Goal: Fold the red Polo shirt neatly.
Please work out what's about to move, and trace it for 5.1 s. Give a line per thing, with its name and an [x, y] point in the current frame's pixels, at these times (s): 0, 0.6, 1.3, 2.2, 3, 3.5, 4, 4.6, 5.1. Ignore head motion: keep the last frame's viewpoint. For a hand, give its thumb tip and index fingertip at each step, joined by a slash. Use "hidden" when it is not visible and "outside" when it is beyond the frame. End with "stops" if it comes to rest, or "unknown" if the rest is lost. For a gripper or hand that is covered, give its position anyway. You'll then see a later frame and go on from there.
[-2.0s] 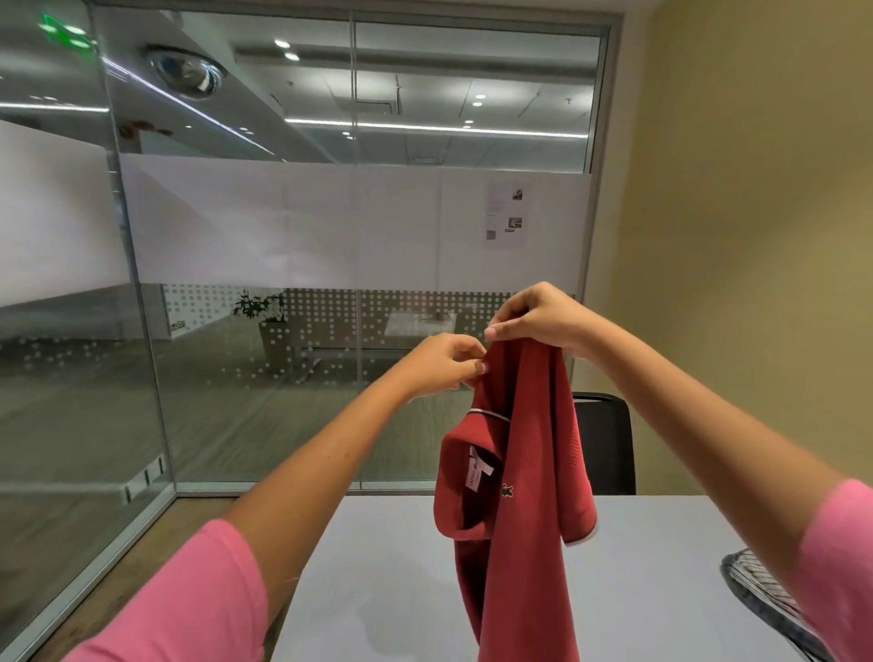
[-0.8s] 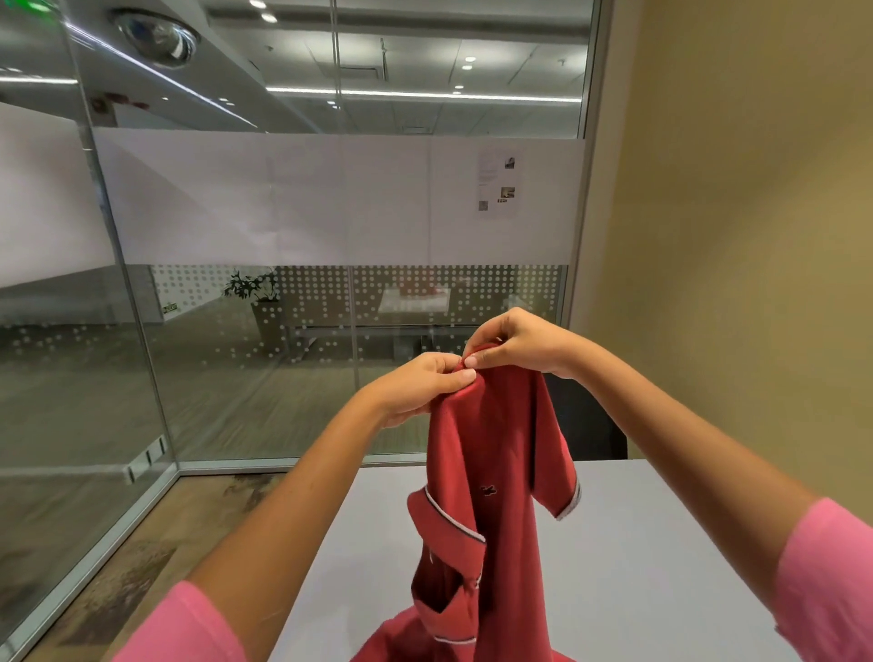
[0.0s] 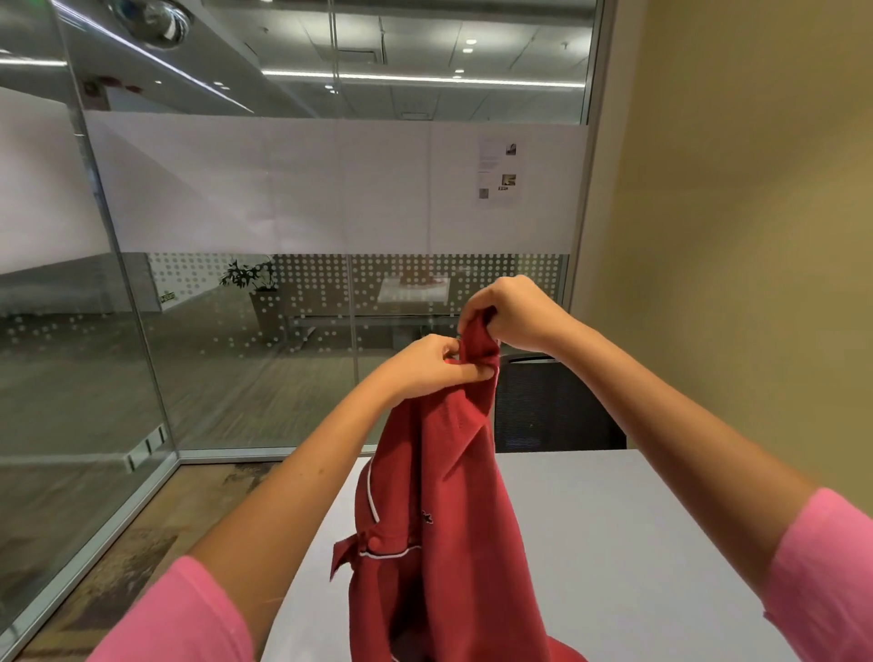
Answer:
red polo shirt: [447, 525] [435, 504] [437, 539] [468, 510] [403, 468] [473, 588] [486, 591] [488, 592] [489, 603]
left hand: [493, 371]/[487, 364] [451, 338]/[453, 344] [389, 379]/[361, 351] [421, 305]/[419, 310] [296, 284]/[292, 286] [473, 425]/[470, 400] [520, 438]/[512, 453] [495, 415]/[515, 441] [495, 432]/[496, 452]
right hand: [496, 322]/[458, 330] [473, 431]/[460, 433] [486, 423]/[477, 419] [500, 426]/[519, 436] [590, 425]/[593, 413] [511, 415]/[509, 406] [521, 436]/[529, 426] [508, 457]/[509, 447] [509, 439]/[505, 434]

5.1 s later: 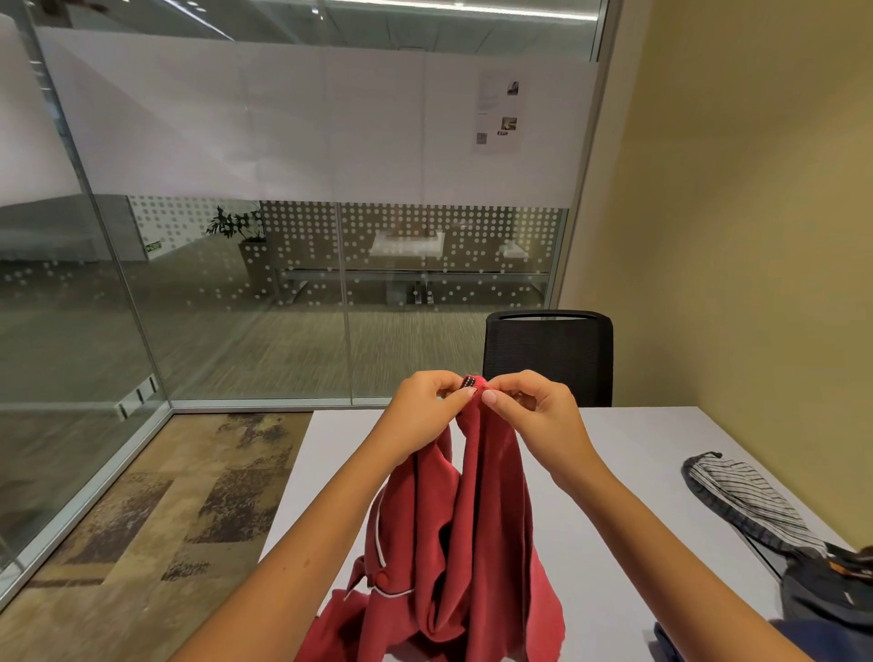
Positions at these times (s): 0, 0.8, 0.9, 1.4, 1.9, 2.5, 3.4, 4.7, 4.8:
red polo shirt: [457, 553] [446, 567] [434, 567] [437, 525] [448, 458] [447, 402] [449, 389] [447, 510] [445, 509]
left hand: [472, 386]/[472, 406] [446, 406]/[440, 407] [397, 417]/[381, 414] [251, 420]/[247, 431] [182, 309]/[186, 298] [260, 270]/[271, 265] [275, 409]/[281, 407] [298, 593]/[271, 602] [300, 577]/[278, 586]
right hand: [485, 393]/[482, 389] [508, 393]/[516, 396] [543, 381]/[547, 384] [673, 356]/[673, 345] [717, 323]/[715, 326] [640, 285]/[635, 281] [625, 408]/[619, 407] [665, 616]/[663, 617] [666, 616]/[654, 613]

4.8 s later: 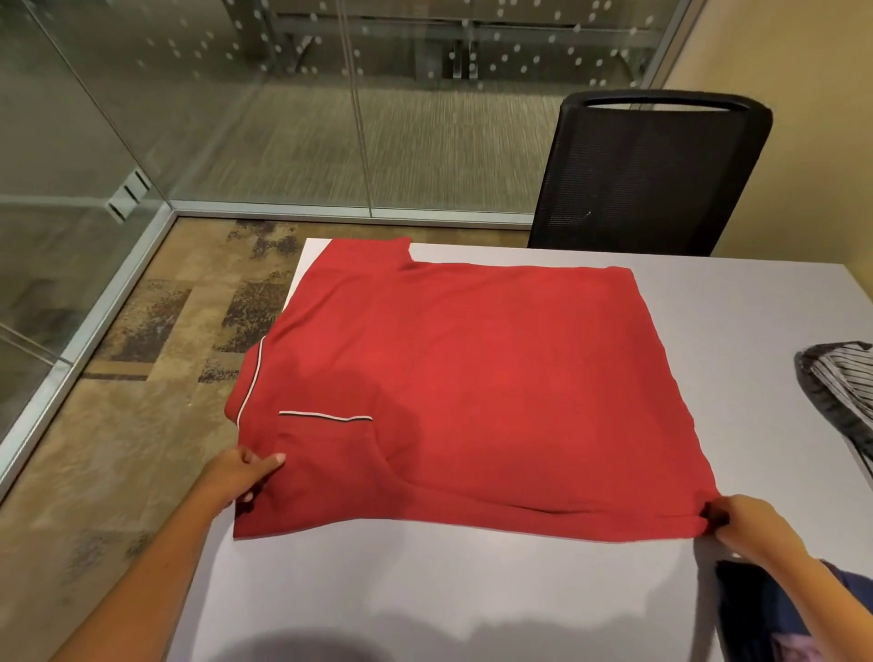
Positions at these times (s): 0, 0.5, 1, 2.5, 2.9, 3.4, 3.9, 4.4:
red polo shirt: [468, 396] [467, 371] [462, 362] [489, 421] [490, 421] [483, 417] stops
left hand: [285, 462]/[257, 478] [274, 369]/[277, 359] [260, 414]/[247, 427] [271, 492]/[239, 486] [315, 433]/[306, 418] [305, 428]/[302, 423] [300, 417]/[315, 424] [324, 448]/[323, 440]
right hand: [729, 543]/[714, 538] [721, 436]/[711, 445] [679, 447]/[702, 430] [638, 466]/[659, 443] [405, 416]/[412, 418] [389, 409]/[400, 402] [401, 373]/[388, 396] [411, 448]/[412, 418]

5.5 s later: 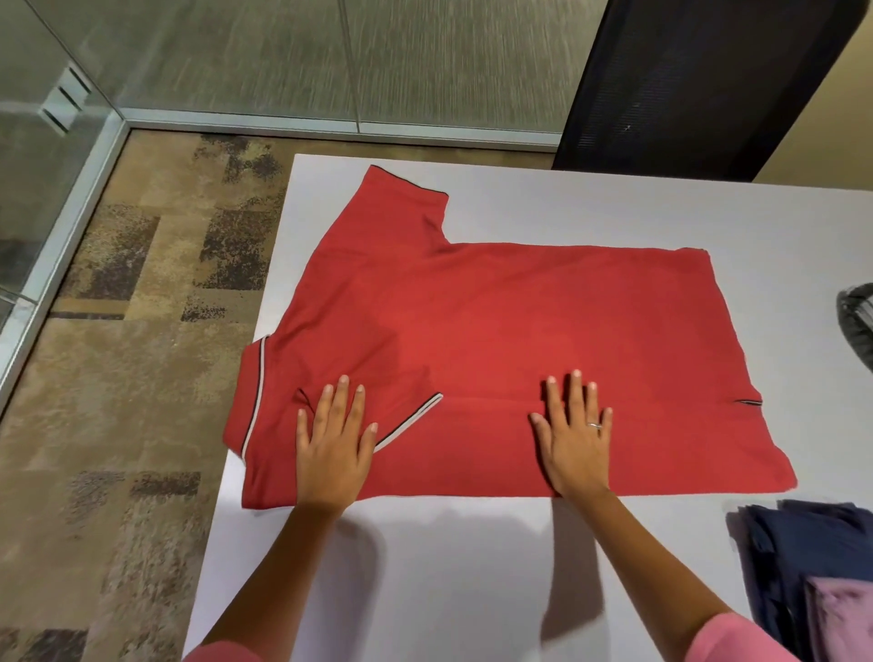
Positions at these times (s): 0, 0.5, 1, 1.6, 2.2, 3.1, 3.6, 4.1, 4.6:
red polo shirt: [498, 366] [494, 372] [508, 372] [508, 376] [504, 404] [492, 409] [488, 414] [507, 414] [499, 414]
left hand: [369, 427]/[357, 394] [357, 425]/[344, 396] [329, 250]/[315, 242] [336, 242]/[342, 247] [288, 318]/[292, 319] [284, 372]/[282, 366] [309, 349]/[317, 378] [309, 366]/[300, 359] [286, 419]/[297, 411]
right hand: [538, 412]/[553, 386] [594, 417]/[609, 399] [680, 283]/[685, 263] [695, 265]/[687, 264] [754, 344]/[765, 341] [743, 375]/[744, 364] [628, 385]/[646, 369] [436, 361]/[438, 366] [425, 401]/[420, 394]

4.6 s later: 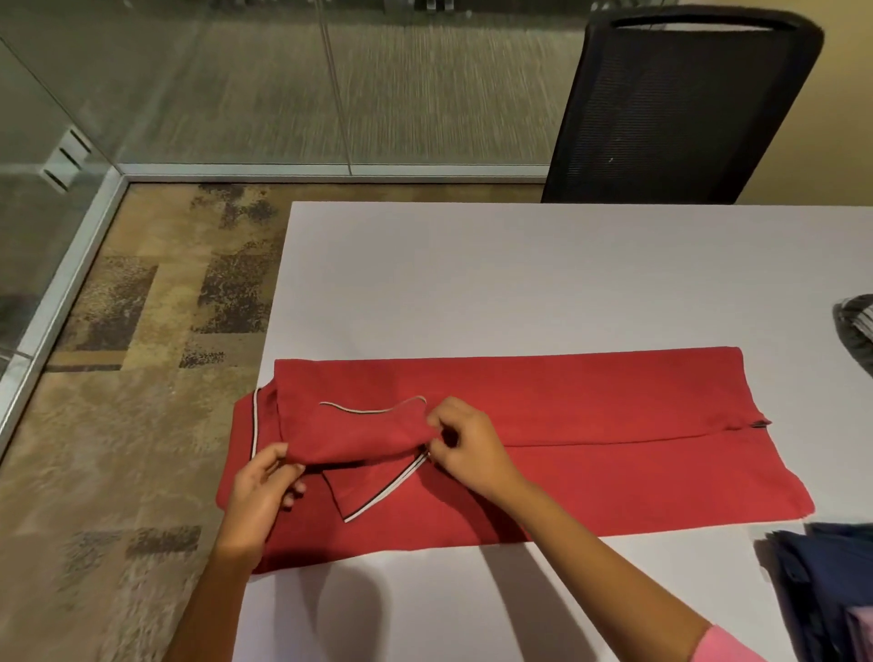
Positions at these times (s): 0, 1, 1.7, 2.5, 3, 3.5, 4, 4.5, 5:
red polo shirt: [511, 452] [507, 453] [500, 454] [496, 454] [493, 458] stops
left hand: [293, 470]/[304, 461] [294, 459]/[290, 449] [419, 430]/[389, 416] [418, 436]/[385, 406] [420, 438]/[386, 409] [410, 437]/[381, 412] [409, 437]/[382, 412] [419, 439]/[385, 413] [417, 437]/[385, 413]
right hand: [435, 443]/[429, 436] [418, 428]/[433, 408] [570, 456]/[560, 435] [707, 430]/[731, 421] [766, 411]/[787, 437] [796, 442]/[775, 433] [796, 434]/[797, 435] [747, 413]/[753, 426] [752, 426]/[776, 430]

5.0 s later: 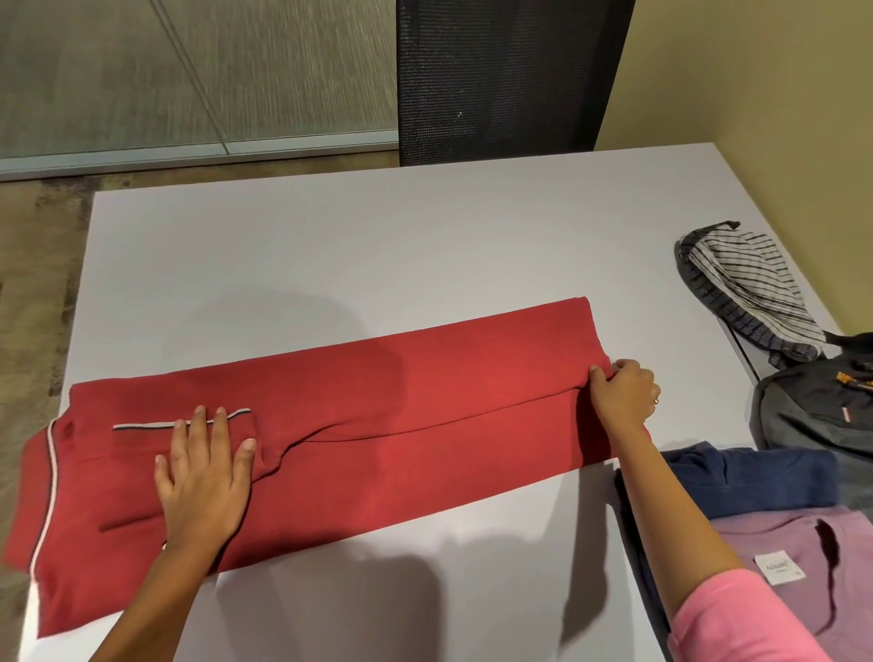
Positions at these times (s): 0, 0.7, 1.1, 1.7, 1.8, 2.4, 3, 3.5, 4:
red polo shirt: [333, 448] [345, 444] [331, 446] [263, 460] stops
left hand: [246, 443]/[218, 421] [250, 444]/[223, 424] [246, 439]/[222, 421] [248, 440]/[224, 420] [250, 438]/[225, 418] [313, 427]/[292, 435] [327, 414]/[307, 423] [303, 400]/[303, 410] [316, 433]/[264, 409]
right hand: [596, 370]/[619, 370] [593, 377]/[596, 379] [572, 361]/[568, 366] [295, 468]/[325, 387] [329, 448]/[349, 387] [424, 440]/[438, 399] [421, 441]/[433, 399] [395, 435]/[407, 401] [385, 446]/[394, 409]

